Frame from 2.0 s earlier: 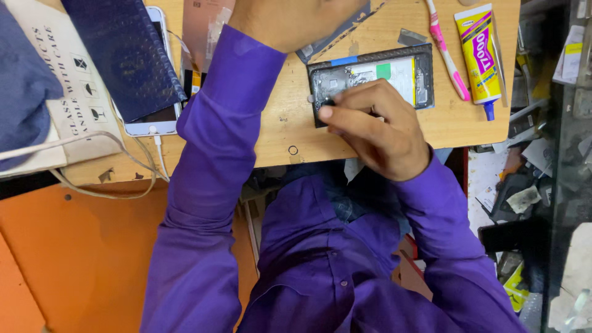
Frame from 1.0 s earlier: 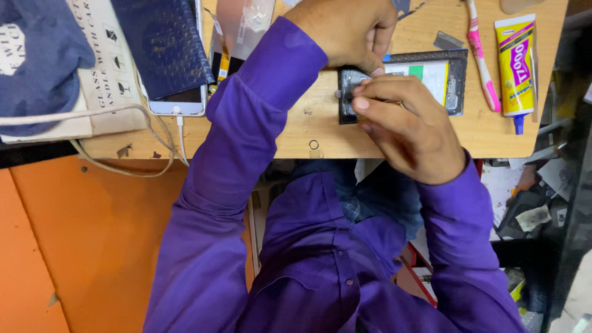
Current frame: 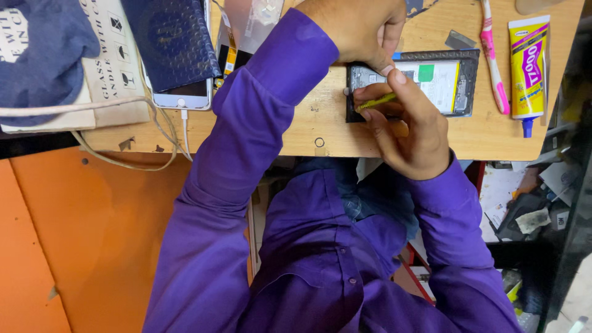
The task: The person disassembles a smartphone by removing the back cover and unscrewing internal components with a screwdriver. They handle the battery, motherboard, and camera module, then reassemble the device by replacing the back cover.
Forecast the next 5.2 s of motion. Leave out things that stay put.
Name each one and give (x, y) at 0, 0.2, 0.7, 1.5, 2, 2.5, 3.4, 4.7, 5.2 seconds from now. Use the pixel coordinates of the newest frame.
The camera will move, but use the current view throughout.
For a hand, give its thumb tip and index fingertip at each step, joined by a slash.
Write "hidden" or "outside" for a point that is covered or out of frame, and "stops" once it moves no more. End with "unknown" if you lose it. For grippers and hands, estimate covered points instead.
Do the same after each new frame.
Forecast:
yellow-green screwdriver: (379, 100) (378, 99) (366, 106) (360, 107) (356, 108) (360, 105) hidden hidden (516, 55)
left hand: (389, 76)/(379, 49) (388, 75)/(378, 48) (388, 73)/(379, 50) (387, 69)/(384, 47) (389, 69)/(384, 46) (389, 68)/(385, 45) (383, 66)/(381, 47) (383, 72)/(378, 54) (399, 49)/(380, 34)
right hand: (372, 108)/(396, 68) (371, 109)/(393, 70) (352, 114)/(362, 92) (350, 111)/(349, 94) (361, 109)/(353, 94) (353, 112)/(357, 89) (354, 116)/(350, 95) (350, 122)/(361, 94) (459, 93)/(572, 54)

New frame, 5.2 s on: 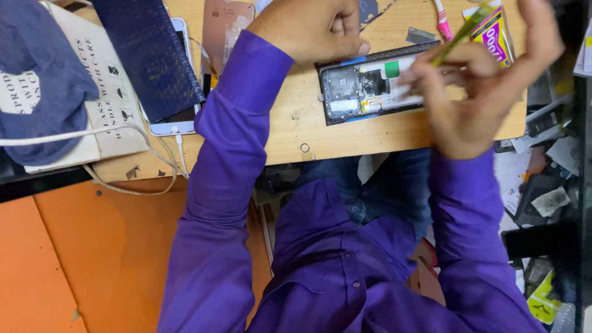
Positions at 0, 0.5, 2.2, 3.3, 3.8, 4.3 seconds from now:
black smartphone: (379, 85) (379, 85) (470, 12) (457, 16) (455, 17) (462, 15)
yellow-green screwdriver: (460, 36) (477, 26) hidden hidden hidden hidden
left hand: (362, 49)/(344, 39) outside unknown
right hand: (420, 79)/(505, 26) (474, 50)/(476, 31) (454, 31)/(476, 9) (451, 33)/outside (448, 32)/(464, 0) (456, 30)/outside

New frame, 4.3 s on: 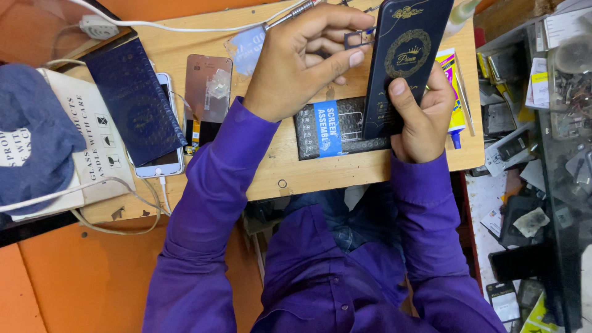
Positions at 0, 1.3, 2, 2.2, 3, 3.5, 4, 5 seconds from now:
black smartphone: (405, 65) (404, 67) (389, 80) (390, 80) (391, 87) (397, 94) (403, 87) (416, 73)
left hand: (360, 55)/(365, 20) (354, 38)/(355, 48) (363, 51)/(382, 17) (367, 53)/(381, 16) (387, 79)/(385, 30) (395, 86)/(397, 35) (378, 59)/(381, 23) (384, 120)/(384, 29)
right hand: (395, 80)/(403, 53) (387, 84)/(402, 64) (384, 98)/(383, 57) (383, 99)/(388, 64) (433, 96)/(366, 81) (439, 99)/(376, 74) (445, 91)/(367, 86) (454, 77)/(389, 55)

